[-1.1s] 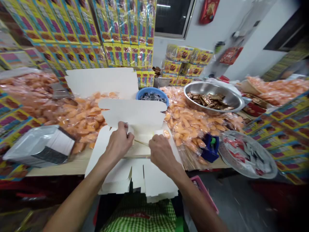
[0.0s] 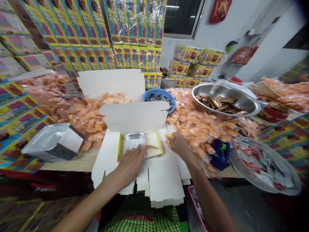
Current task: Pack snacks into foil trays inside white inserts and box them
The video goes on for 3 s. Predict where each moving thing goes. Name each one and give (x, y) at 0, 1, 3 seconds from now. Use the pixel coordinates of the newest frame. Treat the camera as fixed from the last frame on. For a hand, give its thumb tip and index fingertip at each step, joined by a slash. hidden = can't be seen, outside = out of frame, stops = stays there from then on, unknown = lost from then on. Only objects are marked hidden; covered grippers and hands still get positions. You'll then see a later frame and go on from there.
wrapped orange snack piece: (169, 136) (149, 137) (149, 137)
wrapped orange snack piece: (168, 142) (156, 145) hidden
left hand: (138, 159)/(147, 149) (148, 157)/(152, 152) (184, 131)/(184, 118)
right hand: (172, 138)/(175, 141) (223, 152)/(218, 147) (190, 135)/(191, 124)

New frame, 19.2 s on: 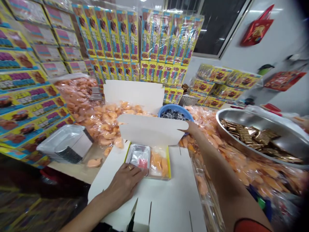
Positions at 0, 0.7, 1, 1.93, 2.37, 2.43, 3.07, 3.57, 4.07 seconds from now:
black round piece in clear wrapper: hidden (193, 124) (169, 157) (140, 133) (120, 117) (133, 105) hidden hidden hidden
bunch of gold sachets: hidden (201, 119) (181, 147) (141, 157) (141, 157) (141, 157) (141, 157) (141, 157) hidden
left hand: (134, 178)/(149, 171) (131, 178)/(137, 174) (128, 177)/(138, 176) (137, 155)/(140, 153) (119, 117)/(126, 106) (127, 101)/(136, 91) (144, 170)/(143, 169) (140, 174)/(141, 176) (136, 155)/(137, 158)
right hand: (180, 129)/(182, 126) (194, 120)/(195, 121) (172, 149)/(173, 150) (143, 160)/(142, 154) (149, 150)/(152, 141) (157, 152)/(158, 142) (246, 231)/(238, 228) (224, 202)/(227, 205) (226, 200)/(228, 204)

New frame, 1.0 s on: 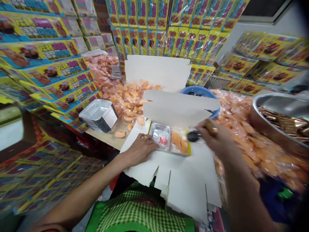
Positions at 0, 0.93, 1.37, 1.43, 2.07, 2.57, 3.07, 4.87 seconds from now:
black round piece in clear wrapper: (193, 136) (171, 107) (156, 87) (170, 75) hidden hidden hidden hidden
bunch of gold sachets: (211, 128) (163, 133) (163, 134) (163, 134) (163, 134) (163, 134) hidden hidden
left hand: (151, 149)/(159, 149) (159, 132)/(161, 130) (155, 87)/(162, 76) (166, 68)/(176, 57) (166, 145)/(164, 145) (163, 147)/(163, 149) (160, 131)/(161, 133) (154, 138)/(153, 123)
right hand: (199, 129)/(199, 130) (164, 137)/(163, 132) (172, 128)/(174, 120) (181, 130)/(180, 122) (264, 210)/(253, 207) (243, 185)/(244, 188) (245, 184)/(245, 187) (199, 138)/(192, 139)

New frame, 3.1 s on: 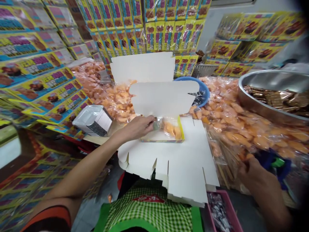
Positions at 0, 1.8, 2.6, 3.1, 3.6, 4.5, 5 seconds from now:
yellow printed snack box: (162, 127) (164, 130) (167, 127) (167, 126) (167, 127) (173, 125) (174, 126)
left hand: (152, 125)/(154, 127) (146, 133)/(144, 118) (154, 124)/(149, 121) (144, 110)/(145, 115) (152, 114)/(157, 113) (176, 126)/(179, 121) (177, 127)/(180, 120)
right hand: (241, 161)/(243, 165) (188, 124)/(184, 128) (194, 120)/(196, 128) (190, 129)/(187, 119) (186, 130)/(180, 116) (277, 177)/(271, 180) (283, 180)/(286, 188)

